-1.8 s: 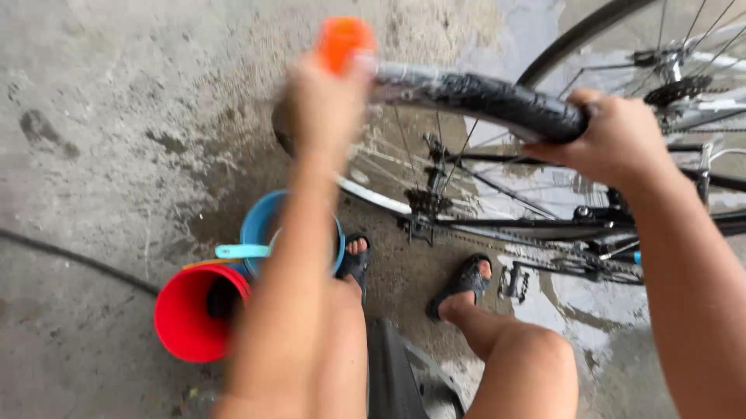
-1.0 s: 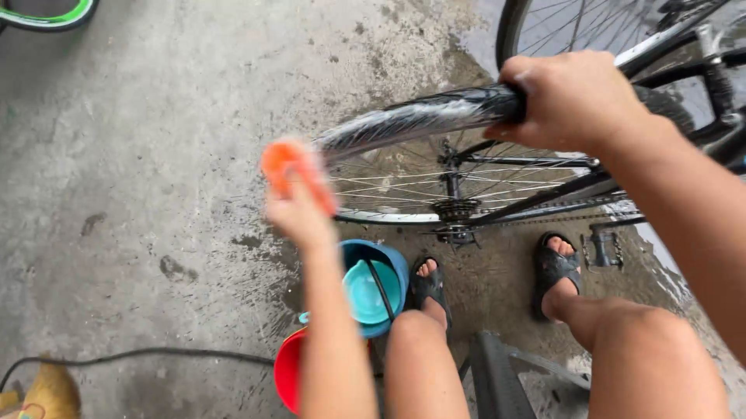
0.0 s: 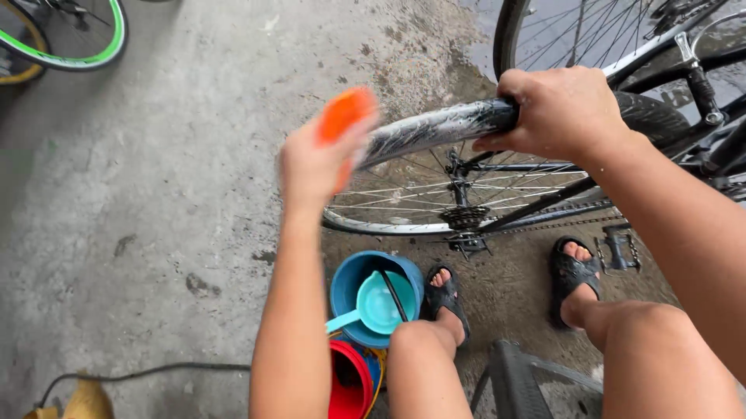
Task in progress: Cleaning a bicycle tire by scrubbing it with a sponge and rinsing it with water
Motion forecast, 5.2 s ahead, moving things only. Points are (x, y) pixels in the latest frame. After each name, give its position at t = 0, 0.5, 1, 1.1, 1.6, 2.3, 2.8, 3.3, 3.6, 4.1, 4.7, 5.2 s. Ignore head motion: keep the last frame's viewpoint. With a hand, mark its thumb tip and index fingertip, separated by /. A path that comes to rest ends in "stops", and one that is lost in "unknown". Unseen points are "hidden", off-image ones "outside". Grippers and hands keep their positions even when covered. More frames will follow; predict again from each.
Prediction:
orange scrub brush: (346, 128) (350, 145) (309, 182) (292, 207) (462, 76) (354, 118) (336, 113) (345, 130) (432, 85) (425, 133) (362, 145) (323, 169)
black bicycle with soapy rear wheel: (472, 180) (452, 179) (441, 177) (442, 172) (449, 171) (474, 164) (458, 170) (448, 176) (418, 186) (479, 171) (444, 174) (440, 167)
left hand: (372, 123)/(361, 134) (365, 152)/(363, 156) (324, 172)/(323, 173) (290, 187)/(300, 201) (481, 72)/(473, 76) (388, 117)/(385, 116) (368, 109)/(355, 101) (368, 141)/(328, 114) (436, 114)/(383, 94) (428, 140)/(378, 133) (375, 146)/(351, 138) (346, 167)/(322, 162)
right hand: (474, 145)/(515, 103) (484, 139)/(533, 104) (500, 136)/(540, 103) (498, 136)/(546, 103) (496, 144)/(529, 37) (508, 134)/(546, 14) (501, 133)/(540, 26) (498, 131)/(530, 46) (498, 129)/(519, 89) (475, 142)/(483, 90) (467, 139)/(488, 93) (488, 129)/(478, 79)

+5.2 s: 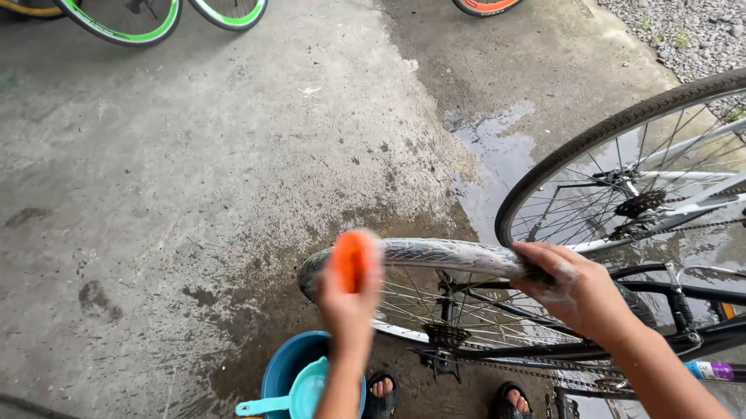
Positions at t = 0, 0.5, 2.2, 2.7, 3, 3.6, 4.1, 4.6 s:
orange scrub brush: (356, 262) (429, 256) (337, 299) (323, 246) (346, 235) (485, 219) (558, 328) (407, 317)
black bicycle with soapy rear wheel: (460, 300) (482, 307) (463, 291) (449, 298) (466, 305) (533, 299) (574, 303) (487, 315)
left hand: (378, 269)/(357, 255) (452, 266)/(419, 247) (333, 290)/(313, 290) (339, 255)/(339, 239) (365, 236)/(354, 235) (505, 234)/(494, 235) (536, 347)/(533, 308) (387, 332)/(417, 299)
right hand: (512, 285)/(515, 243) (557, 295)/(573, 269) (604, 231)/(602, 240) (543, 246)/(554, 244) (518, 274)/(562, 232) outside outside/(718, 319) (648, 346)/(670, 345)

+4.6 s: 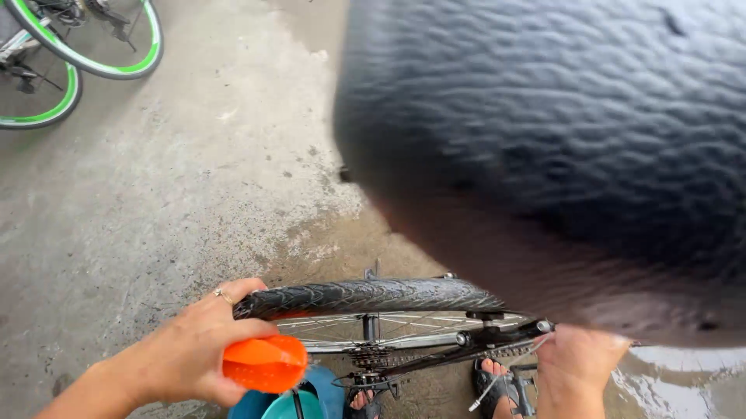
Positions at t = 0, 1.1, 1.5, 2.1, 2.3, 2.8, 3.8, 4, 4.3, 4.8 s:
orange scrub brush: (266, 362) (192, 350) (245, 339) (183, 298) (270, 259) (283, 263) (231, 289) (213, 318) (200, 321) (239, 317)
black bicycle with soapy rear wheel: (373, 326) (340, 344) (340, 348) (339, 352) (334, 346) (331, 346) (328, 351) (323, 351) (319, 345) (329, 340)
left hand: (240, 388)/(277, 337) (209, 339)/(208, 337) (251, 337)/(263, 327) (208, 297)/(212, 281) (280, 268)/(291, 252) (297, 274)/(301, 261) (247, 306)/(213, 291) (228, 329)/(202, 304) (202, 334)/(184, 321) (243, 325)/(211, 312)
right hand: (564, 306)/(580, 301) (379, 248)/(411, 267) (378, 255)/(408, 271) (351, 313)/(408, 215) (352, 316)/(406, 215) (356, 316)/(409, 213) (378, 304)/(420, 263) (381, 300)/(427, 262) (378, 306)/(420, 257) (366, 303)/(399, 263)

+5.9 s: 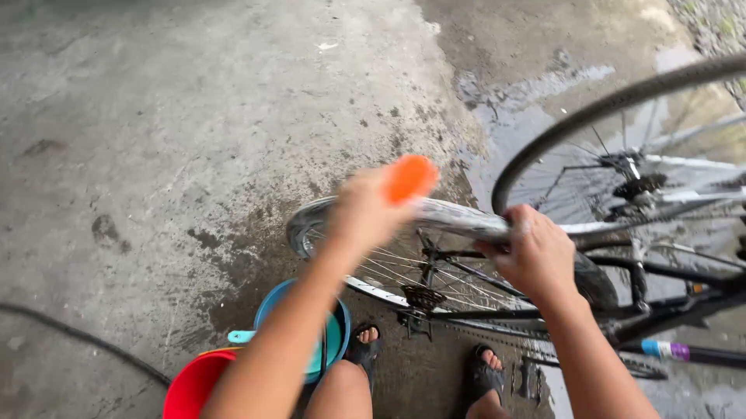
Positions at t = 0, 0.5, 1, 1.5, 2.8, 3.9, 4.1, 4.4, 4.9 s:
orange scrub brush: (409, 180) (385, 180) (417, 189) (465, 198) (579, 272) (386, 257) (399, 258) (369, 233) (523, 203)
black bicycle with soapy rear wheel: (443, 265) (457, 262) (458, 254) (473, 265) (505, 294) (503, 266) (497, 266) (473, 267) (480, 272)
left hand: (426, 213)/(399, 190) (399, 195)/(384, 181) (428, 197)/(421, 195) (464, 233)/(465, 190) (537, 271)/(582, 258) (367, 261)/(386, 236) (376, 265)/(395, 238) (361, 255)/(367, 226) (518, 234)/(505, 193)
right hand: (481, 253)/(508, 219) (487, 253)/(538, 178) (479, 254)/(535, 181) (515, 256)/(624, 211) (592, 285)/(598, 297) (695, 285)/(697, 300) (715, 281)/(697, 290) (559, 283)/(602, 235) (520, 261)/(555, 242)

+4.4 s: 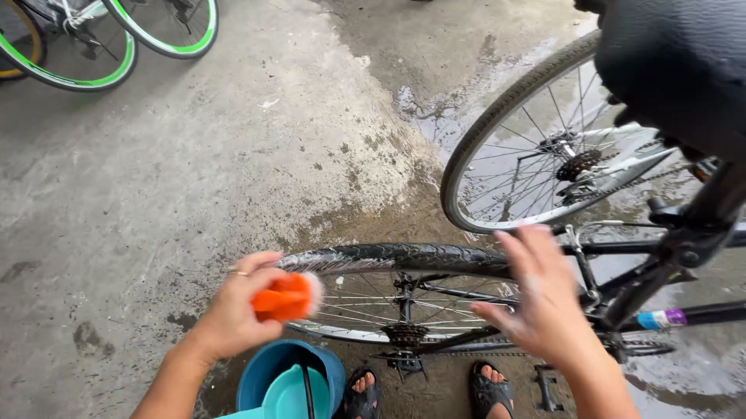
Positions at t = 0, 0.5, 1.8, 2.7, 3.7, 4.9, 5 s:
orange scrub brush: (287, 297) (420, 232) (426, 216) (348, 235) (397, 227) (231, 310) (259, 279)
black bicycle with soapy rear wheel: (410, 300) (407, 308) (401, 304) (396, 307) (381, 320) (380, 307) (377, 316)
left hand: (280, 323)/(284, 290) (423, 264)/(402, 226) (428, 246)/(412, 217) (355, 244)/(350, 238) (400, 257)/(385, 225) (245, 299)/(243, 308) (286, 279)/(275, 278)
right hand: (482, 301)/(507, 243) (447, 285)/(477, 257) (401, 287)/(445, 249) (406, 285)/(470, 209) (420, 270)/(479, 206) (431, 273)/(467, 242) (431, 272)/(468, 242)

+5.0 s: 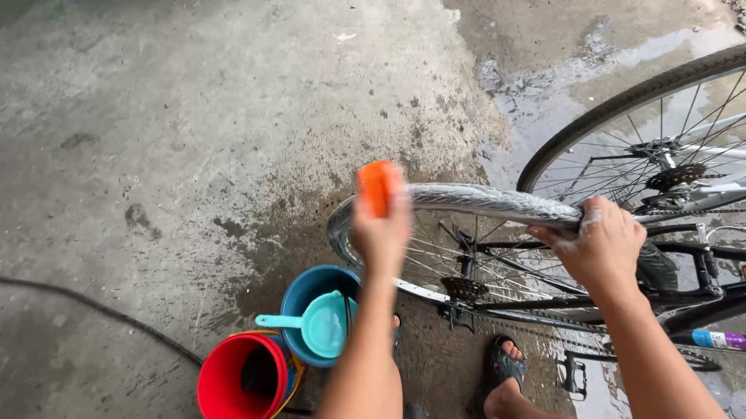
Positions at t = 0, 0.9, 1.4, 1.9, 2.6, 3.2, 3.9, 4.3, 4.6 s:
orange scrub brush: (380, 190) (435, 230) (478, 178) (530, 185) (528, 176) (459, 160) (656, 229) (585, 248) (490, 225)
black bicycle with soapy rear wheel: (478, 254) (496, 255) (496, 251) (511, 258) (556, 252) (554, 253) (519, 261) (522, 261) (531, 259)
left hand: (409, 196)/(392, 193) (465, 231)/(425, 217) (488, 196)/(462, 190) (532, 218)/(499, 186) (536, 181)/(515, 183) (500, 166)/(477, 160) (634, 255)/(662, 206) (574, 249)/(592, 249) (498, 237)/(516, 237)
right hand: (538, 229)/(586, 210) (557, 232)/(591, 220) (554, 235)/(585, 212) (547, 240)/(583, 210) (536, 232)/(657, 178) (533, 232)/(659, 184) (585, 255)/(618, 228) (599, 267)/(612, 234) (612, 269)/(616, 234)

